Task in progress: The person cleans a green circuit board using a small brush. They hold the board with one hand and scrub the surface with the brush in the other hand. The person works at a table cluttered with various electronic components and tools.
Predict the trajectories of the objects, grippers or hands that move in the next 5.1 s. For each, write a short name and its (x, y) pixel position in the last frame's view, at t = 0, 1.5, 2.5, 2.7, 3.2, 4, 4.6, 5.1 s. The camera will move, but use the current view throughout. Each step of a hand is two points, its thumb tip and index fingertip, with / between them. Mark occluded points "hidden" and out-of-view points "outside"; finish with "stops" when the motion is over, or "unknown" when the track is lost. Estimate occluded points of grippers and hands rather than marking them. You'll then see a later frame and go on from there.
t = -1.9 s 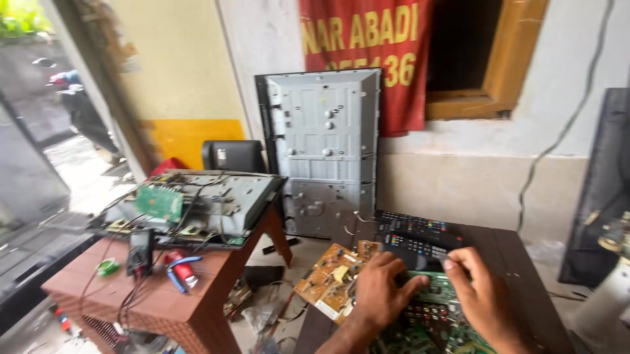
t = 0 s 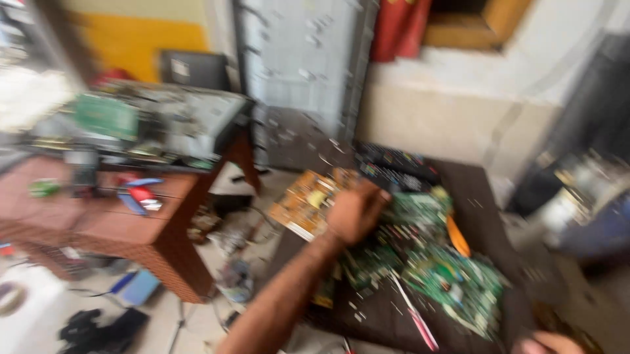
thin flat metal tool: hidden hidden (504, 284) (486, 216) (466, 220) stops
right hand: outside/(529, 351) outside (508, 261)/(503, 257) (471, 209)/(470, 202) (452, 213)/(449, 209) (450, 214)/(447, 212) stops

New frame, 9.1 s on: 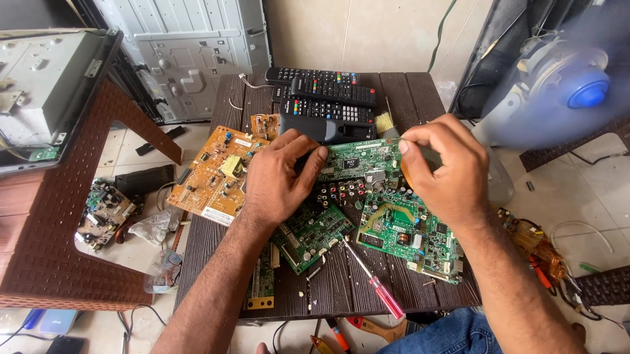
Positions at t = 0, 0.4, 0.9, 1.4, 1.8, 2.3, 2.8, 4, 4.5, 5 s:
thin flat metal tool: (428, 153) (418, 156) (421, 154) (421, 155) (420, 155) (417, 155) stops

